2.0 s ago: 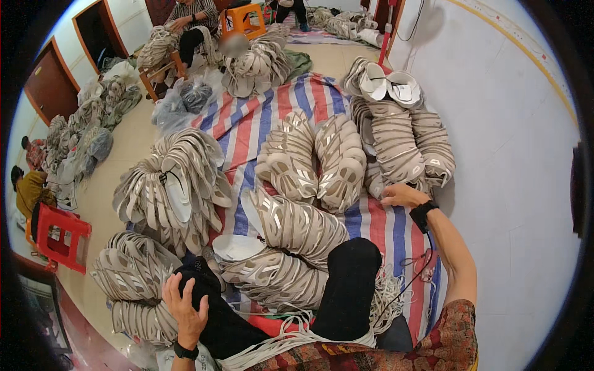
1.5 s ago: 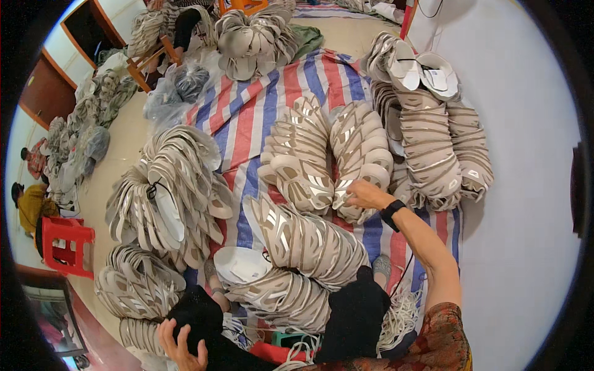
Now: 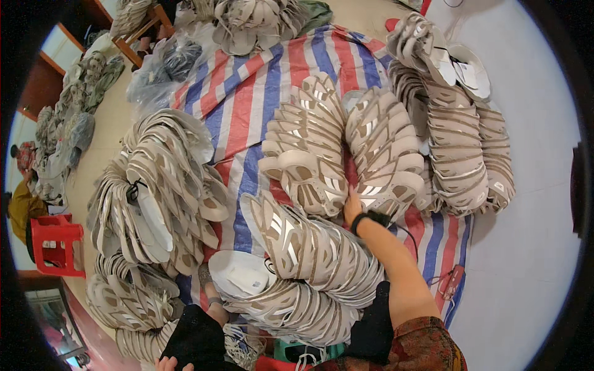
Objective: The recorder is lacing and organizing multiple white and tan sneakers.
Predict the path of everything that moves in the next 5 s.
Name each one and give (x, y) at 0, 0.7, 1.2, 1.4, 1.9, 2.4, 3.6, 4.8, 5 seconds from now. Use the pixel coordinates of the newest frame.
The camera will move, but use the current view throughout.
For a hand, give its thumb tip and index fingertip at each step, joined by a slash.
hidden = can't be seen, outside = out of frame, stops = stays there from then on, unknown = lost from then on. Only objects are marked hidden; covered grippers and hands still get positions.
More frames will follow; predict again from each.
tied bundle of white and tan sneaker uppers: (342, 150) (345, 148) (387, 255) outside hidden (326, 337) (345, 269) (312, 351) outside
left hand: outside/(190, 364) outside/(187, 368) outside/(179, 370) outside outside outside (338, 325)/(334, 301) outside/(316, 340) outside
right hand: (348, 206)/(348, 194) (368, 147)/(379, 154) (557, 191)/(546, 207) unknown

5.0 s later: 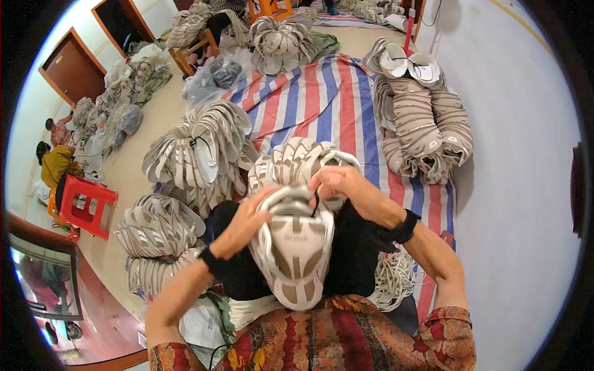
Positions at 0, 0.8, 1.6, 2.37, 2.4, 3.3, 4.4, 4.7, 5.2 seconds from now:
tied bundle of white and tan sneaker uppers: (297, 218) (289, 214) (265, 236) (280, 224) (278, 224) (295, 200) (275, 231) (279, 228) (282, 227)
left hand: (271, 218)/(281, 187) (261, 187)/(267, 164) (267, 257)/(261, 238) (310, 215)/(293, 190) (308, 213)/(290, 189) (183, 211)/(162, 210) (262, 235)/(250, 202) (270, 227)/(258, 190) (277, 225)/(259, 200)
right hand: (323, 177)/(312, 189) (296, 180)/(289, 167) (299, 268)/(291, 233) (311, 214)/(313, 190) (311, 213)/(311, 189) (339, 214)/(350, 183) (278, 241)/(279, 212) (287, 221)/(290, 193) (288, 212)/(299, 198)

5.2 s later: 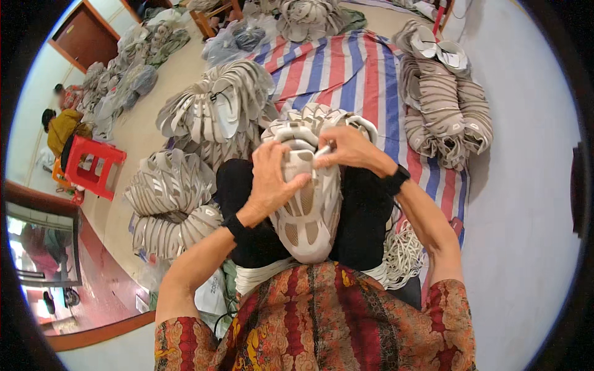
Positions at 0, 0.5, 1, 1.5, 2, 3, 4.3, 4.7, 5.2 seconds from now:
tied bundle of white and tan sneaker uppers: (309, 181) (305, 182) (307, 178) (307, 183) (302, 183) (309, 166) (315, 184) (315, 181) (312, 179)
left hand: (304, 178)/(288, 150) (319, 169)/(301, 139) (330, 161)/(311, 133) (338, 156)/(320, 127) (328, 150)/(312, 125) (190, 236)/(175, 244) (315, 145)/(311, 117) (292, 151)/(295, 135) (281, 156)/(290, 137)
right hand: (318, 164)/(328, 153) (328, 158)/(333, 150) (343, 153)/(342, 143) (352, 148)/(349, 136) (356, 143)/(352, 126) (352, 141)/(352, 125) (348, 169)/(347, 144) (317, 156)/(317, 131) (309, 157)/(310, 150)

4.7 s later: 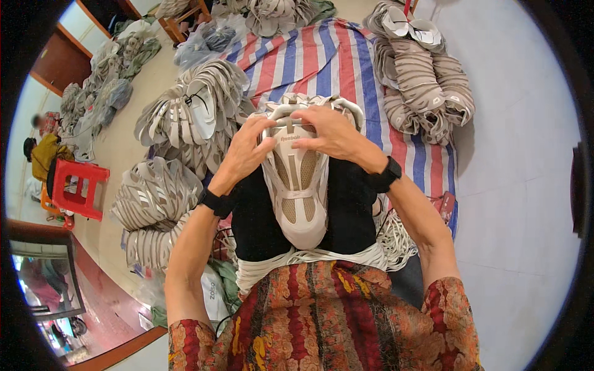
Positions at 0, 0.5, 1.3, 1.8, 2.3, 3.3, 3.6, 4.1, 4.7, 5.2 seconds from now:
tied bundle of white and tan sneaker uppers: (299, 167) (296, 165) (298, 166) (290, 176) (293, 177) (288, 168) stops
white shoelace: hidden hidden hidden hidden hidden hidden hidden (323, 241) (355, 231) (375, 216)
left hand: (272, 140)/(273, 124) (261, 146)/(268, 125) (311, 150)/(294, 122) (289, 169)/(272, 143) (289, 156)/(274, 127) (290, 257)/(296, 256) (320, 239)/(326, 242) (307, 236)/(311, 237) (298, 264)/(304, 268) (279, 262)/(287, 266)
right hand: (297, 141)/(295, 115) (289, 142)/(290, 136) (330, 145)/(326, 138) (294, 162)/(296, 150) (321, 169)/(314, 148) (329, 252)/(336, 249) (330, 247)/(332, 243) (330, 251)/(330, 247) (417, 188)/(416, 181) (457, 159)/(462, 155)

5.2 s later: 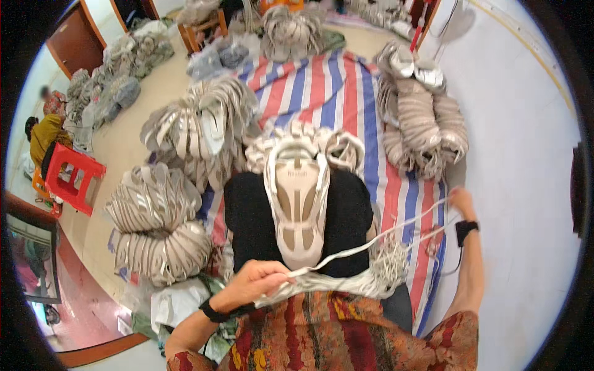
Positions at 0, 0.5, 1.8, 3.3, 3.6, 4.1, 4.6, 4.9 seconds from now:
white shoelace: (371, 243) (327, 247) (311, 243) (311, 220) (308, 219) (307, 218) (302, 217) (302, 219)
left hand: (285, 279)/(292, 284) (327, 260)/(326, 262) (317, 258)/(308, 259) (292, 217)/(284, 225) (292, 217)/(282, 224) (289, 219)/(284, 225) (289, 218)/(284, 222) (286, 221)/(282, 214)
right hand: (448, 194)/(453, 190) (327, 256)/(323, 246) (312, 259)/(305, 242) (313, 223)/(316, 223) (312, 221)/(314, 221) (318, 222)/(319, 218) (305, 218)/(305, 216) (309, 222)/(310, 219)

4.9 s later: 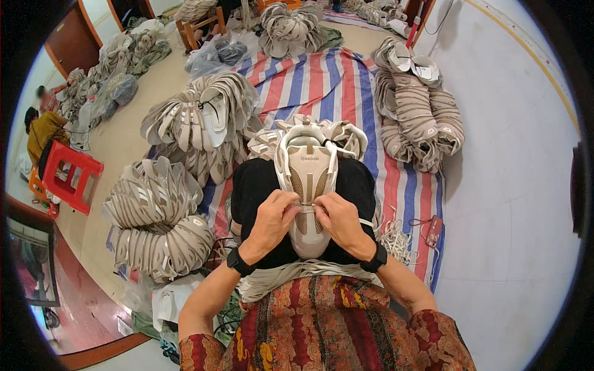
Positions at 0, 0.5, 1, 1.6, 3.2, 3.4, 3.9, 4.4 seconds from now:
white shoelace: (307, 208) (309, 208) (279, 206) (324, 205) (322, 197) (317, 200) (315, 206) (324, 209)
left hand: (295, 207)/(292, 200) (300, 204)/(297, 202) (140, 203)/(138, 203) (286, 213)/(278, 209) (85, 342)/(86, 342) (83, 342)/(81, 338) (171, 189)/(172, 174) (322, 187)/(324, 187)
right hand: (318, 207)/(319, 204) (318, 205)/(320, 204) (326, 208)/(329, 209) (382, 215)/(385, 221) (544, 264)/(545, 261) (543, 268)/(546, 263) (383, 198)/(380, 186) (328, 208)/(327, 207)

